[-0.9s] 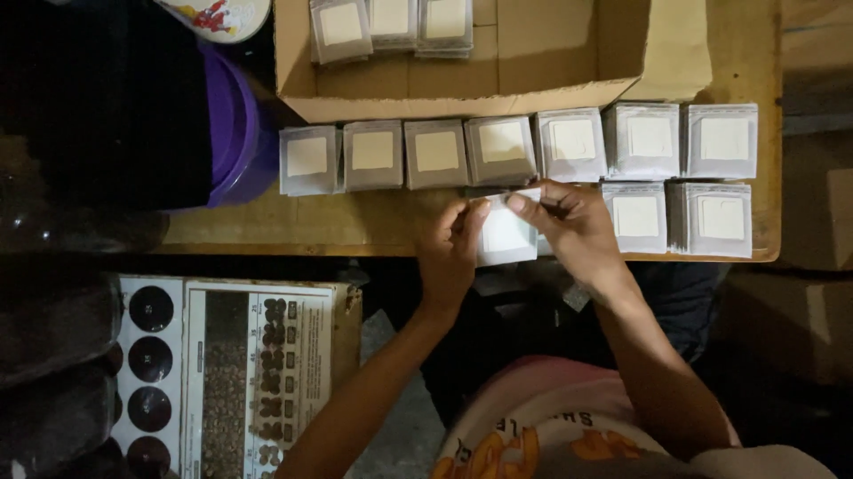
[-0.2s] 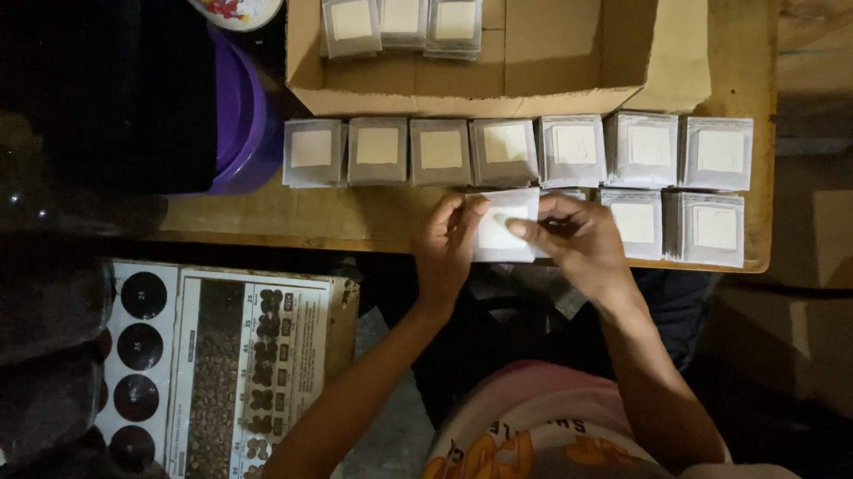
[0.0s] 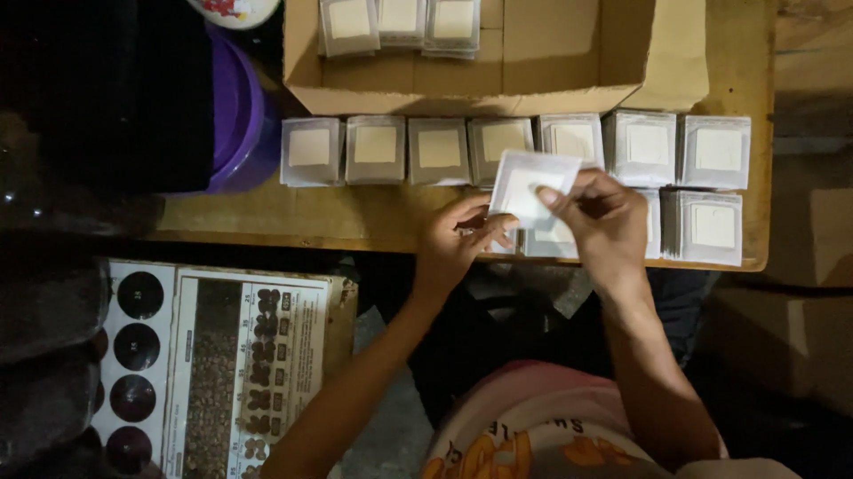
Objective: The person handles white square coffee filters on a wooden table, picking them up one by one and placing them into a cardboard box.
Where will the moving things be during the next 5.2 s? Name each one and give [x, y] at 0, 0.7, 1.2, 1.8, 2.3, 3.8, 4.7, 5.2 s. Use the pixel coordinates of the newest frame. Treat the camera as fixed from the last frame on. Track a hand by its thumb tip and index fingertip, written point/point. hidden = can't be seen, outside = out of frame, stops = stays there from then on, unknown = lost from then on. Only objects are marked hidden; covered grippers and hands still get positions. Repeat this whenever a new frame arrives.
small stack of white square coffee filters: [533, 189] [499, 227] [490, 224] stops
left hand: [511, 226]/[498, 199] [458, 188]/[456, 196] [470, 198]/[463, 204] [462, 219]/[454, 213] [460, 217]/[455, 207] [488, 217]/[477, 220] [451, 168]/[452, 166] [329, 9]/outside
right hand: [540, 193]/[551, 190] [512, 232]/[513, 196] [496, 260]/[493, 222] [497, 257]/[504, 215] [497, 254]/[503, 211] [576, 254]/[560, 214] [608, 248]/[606, 199] [595, 136]/[579, 102]

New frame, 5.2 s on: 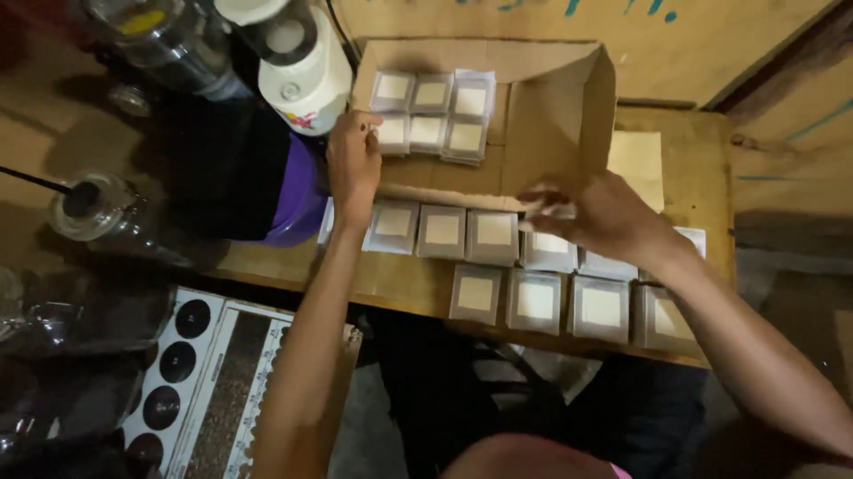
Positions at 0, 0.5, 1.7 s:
small stack of white square coffee filters: [391, 132] [389, 133] [380, 89]
right hand: [531, 228]/[524, 205] [431, 132]/[422, 125] [385, 97]/[385, 89]

